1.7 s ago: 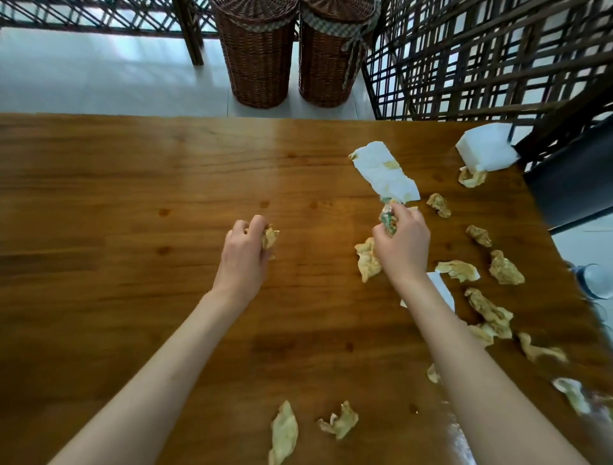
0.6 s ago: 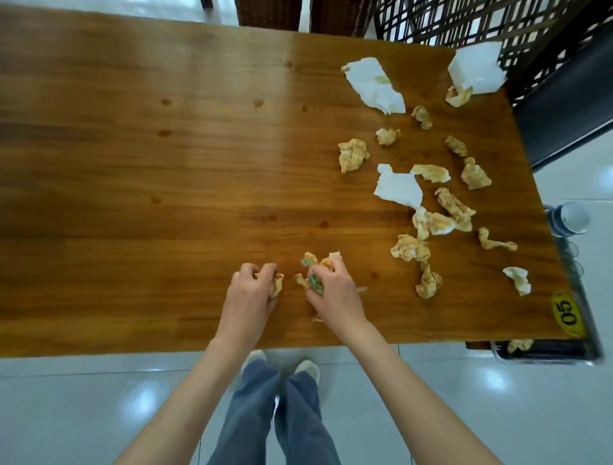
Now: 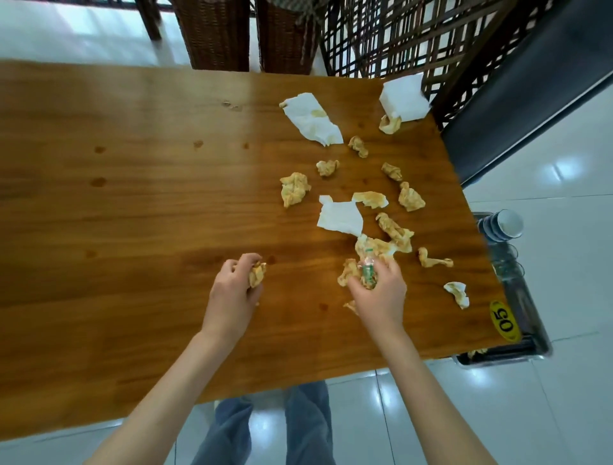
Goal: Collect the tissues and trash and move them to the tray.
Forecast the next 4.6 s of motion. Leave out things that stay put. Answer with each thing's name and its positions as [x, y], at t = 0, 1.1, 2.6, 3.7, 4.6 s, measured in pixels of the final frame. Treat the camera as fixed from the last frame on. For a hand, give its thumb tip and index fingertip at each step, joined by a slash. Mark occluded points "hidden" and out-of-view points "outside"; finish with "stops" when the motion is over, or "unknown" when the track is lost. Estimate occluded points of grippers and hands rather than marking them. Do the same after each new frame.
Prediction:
bunch of crumpled yellow tissues: [257, 274] [303, 177] [480, 210] [496, 298] [494, 307]
green wrapper bunched with tissues: [368, 269] [379, 185] [575, 223] [516, 293] hidden
large crumpled yellow tissue: [294, 188] [304, 177] hidden hidden hidden
crumpled yellow tissue: [410, 197] [410, 197] [559, 223] [518, 291] hidden
flattened yellow and white tissue: [370, 199] [369, 187] [560, 221] [517, 291] hidden
flat white tissue: [340, 216] [340, 216] [498, 221] [469, 305] [540, 318]
left hand: [258, 285]/[260, 258] [302, 182]/[303, 168] [481, 215]/[492, 203] [501, 296]/[479, 289] [544, 261]/[526, 239]
right hand: [350, 273]/[359, 261] [375, 192]/[377, 168] [541, 230]/[563, 226] [519, 300]/[517, 284] [539, 279]/[533, 255]

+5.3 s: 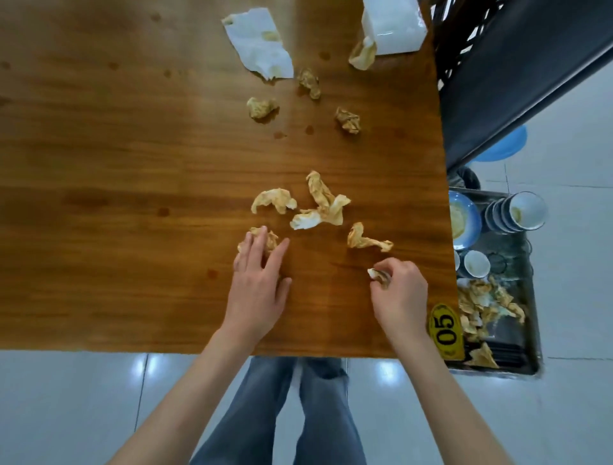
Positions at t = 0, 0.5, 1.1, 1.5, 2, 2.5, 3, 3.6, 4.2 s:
small twisted brown tissue: [309, 83] [309, 83] [309, 83] [309, 83] [309, 83] [309, 83] [308, 78] [313, 82] [353, 55]
small crumpled brown tissue: [348, 120] [348, 120] [348, 120] [348, 120] [348, 120] [340, 110] [312, 70] [313, 76] [352, 50]
long crumpled yellow tissue: [323, 201] [323, 201] [317, 200] [305, 198] [339, 158] [340, 114] [315, 74] [314, 80] [354, 54]
bent yellow and white tissue: [274, 199] [274, 199] [274, 199] [288, 196] [274, 154] [273, 115] [265, 65] [259, 71] [256, 78]
thin twisted yellow tissue: [367, 240] [353, 237] [329, 209] hidden hidden hidden hidden hidden hidden
small crumpled white tissue: [377, 275] [356, 233] [326, 205] [306, 213] [337, 165] [338, 114] [315, 70] [314, 75] [355, 49]
round crumpled yellow tissue: [261, 240] [241, 232] [240, 188] [283, 190] [273, 152] [268, 106] [262, 61] [257, 67] [255, 74]
crumpled yellow tissue with a tail: [247, 250] [235, 235] [238, 188] hidden hidden hidden hidden hidden hidden
small crumpled yellow tissue: [262, 107] [262, 107] [262, 107] [262, 107] [262, 107] [269, 104] [263, 57] [257, 65] [256, 72]
left hand: [288, 274]/[284, 237] [276, 260]/[271, 223] [242, 201]/[254, 177] [291, 216]/[290, 185] [268, 159]/[272, 136] [274, 123]/[272, 95] [266, 74]/[259, 43] [259, 78]/[260, 57] [259, 79]/[258, 58]
right hand: [375, 275]/[376, 261] [350, 247]/[355, 217] [324, 215]/[323, 191] [307, 221]/[300, 183] [343, 174]/[337, 150] [339, 126]/[347, 95] [313, 85]/[314, 56] [309, 90]/[309, 65] [347, 63]/[358, 37]

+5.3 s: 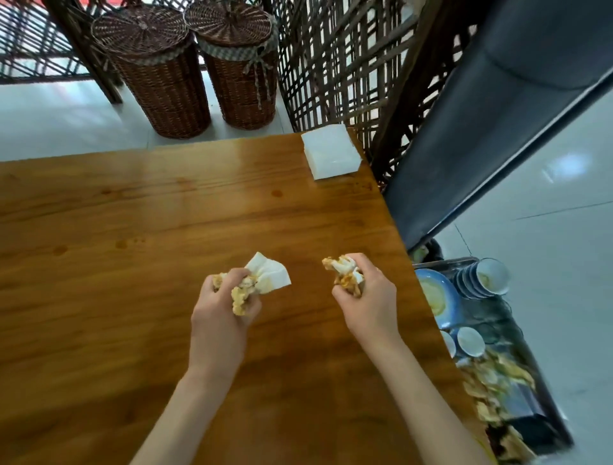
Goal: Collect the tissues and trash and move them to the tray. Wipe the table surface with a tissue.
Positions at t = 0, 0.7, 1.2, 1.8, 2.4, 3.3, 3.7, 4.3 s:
flat stained white tissue: [265, 273] [463, 417] [571, 445] [508, 387] [494, 385] [491, 398] stops
curled yellow and white tissue: [346, 274] [572, 420] outside [573, 390] [550, 389] hidden hidden hidden
small twisted brown tissue: [343, 276] [572, 426] outside [574, 393] [552, 393] hidden hidden hidden
small crumpled brown tissue: [345, 276] [568, 422] outside [572, 393] [551, 392] hidden hidden hidden
long crumpled yellow tissue: [344, 272] [573, 422] outside [575, 391] [552, 391] hidden hidden hidden
bent yellow and white tissue: [239, 292] outside outside [523, 409] [505, 405] hidden hidden hidden
small crumpled white tissue: [346, 268] [578, 414] outside [573, 384] [549, 384] hidden hidden hidden
round crumpled yellow tissue: [238, 291] outside outside [522, 409] [505, 405] hidden hidden hidden
small crumpled yellow tissue: [239, 294] outside outside [517, 409] [501, 405] hidden hidden hidden
left hand: [250, 293]/[251, 274] [475, 456]/[482, 449] outside [529, 396]/[540, 408] [514, 394]/[494, 383] [536, 420]/[517, 403] outside unknown
right hand: [334, 282]/[335, 260] [542, 431]/[559, 428] [610, 441]/outside [561, 401]/[570, 393] [536, 397]/[538, 382] [566, 405]/[559, 371] outside unknown

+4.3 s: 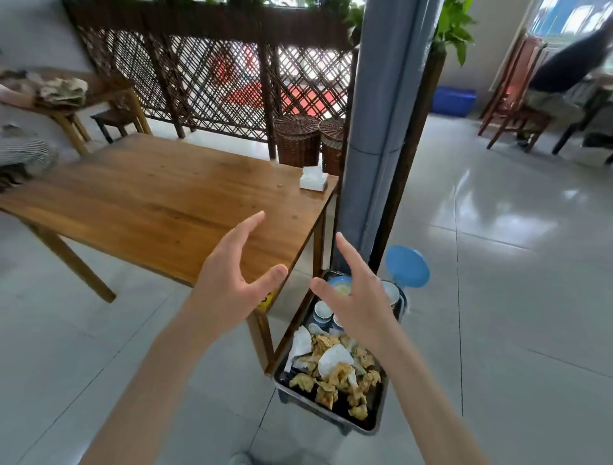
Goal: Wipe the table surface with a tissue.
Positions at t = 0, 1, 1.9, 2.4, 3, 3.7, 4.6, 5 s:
clean white tissue: hidden hidden hidden [313, 173] [310, 171] [306, 151] [295, 137] [268, 156]
left hand: [292, 266]/[268, 208] [152, 151]/[145, 117] [289, 173]/[292, 153] [307, 191]/[311, 169] [308, 188]/[311, 172] [308, 186]/[309, 170] [287, 184]/[282, 159] [248, 181]/[247, 158]
right hand: [307, 276]/[337, 225] [171, 159]/[200, 133] [300, 162]/[315, 149] [317, 172]/[318, 169] [320, 168]/[317, 167] [319, 143]/[316, 143] [306, 128]/[304, 129] [280, 153]/[276, 150]

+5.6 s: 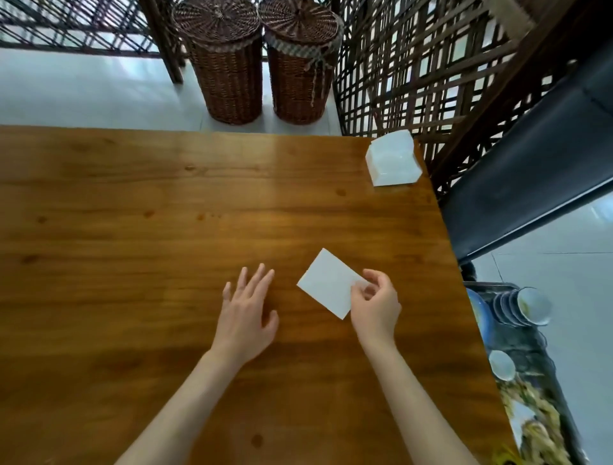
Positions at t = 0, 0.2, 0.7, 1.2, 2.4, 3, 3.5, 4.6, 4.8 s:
clean white tissue: [331, 283] [326, 283] [328, 274] [326, 270] [322, 218] [319, 223] [328, 183] [382, 270] [403, 249]
left hand: [276, 304]/[272, 264] [281, 289]/[279, 255] [285, 264]/[281, 233] [282, 264]/[279, 235] [283, 259]/[276, 229] [285, 216]/[279, 193] [286, 218]/[281, 194] [335, 303]/[336, 271] [344, 306]/[340, 276]
right hand: [356, 278]/[362, 268] [342, 287]/[347, 263] [318, 286]/[317, 288] [319, 270]/[315, 272] [316, 216]/[313, 215] [324, 221]/[319, 220] [331, 182]/[329, 180] [394, 267]/[387, 263] [419, 249]/[409, 244]

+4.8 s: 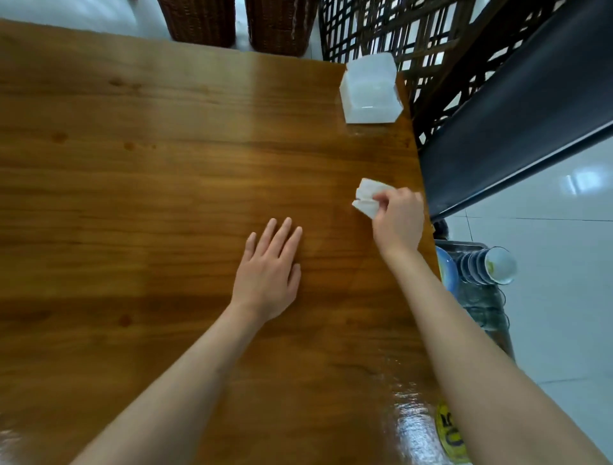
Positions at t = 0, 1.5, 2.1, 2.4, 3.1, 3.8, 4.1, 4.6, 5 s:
clean white tissue: [372, 197] [349, 239] [341, 294] [363, 292] [344, 355] [285, 353] [162, 341] [86, 286] [31, 294]
left hand: [299, 258]/[298, 224] [298, 257]/[297, 225] [297, 258]/[296, 225] [297, 256]/[298, 224] [297, 257]/[296, 225] [186, 294]/[192, 262] outside outside/[5, 276] outside
right hand: [388, 197]/[379, 191] [354, 237]/[352, 231] [350, 298]/[343, 286] [370, 304]/[359, 293] [345, 372]/[338, 362] [296, 356]/[281, 355] [171, 342]/[161, 338] [97, 286]/[96, 277] [36, 289]/[40, 280]

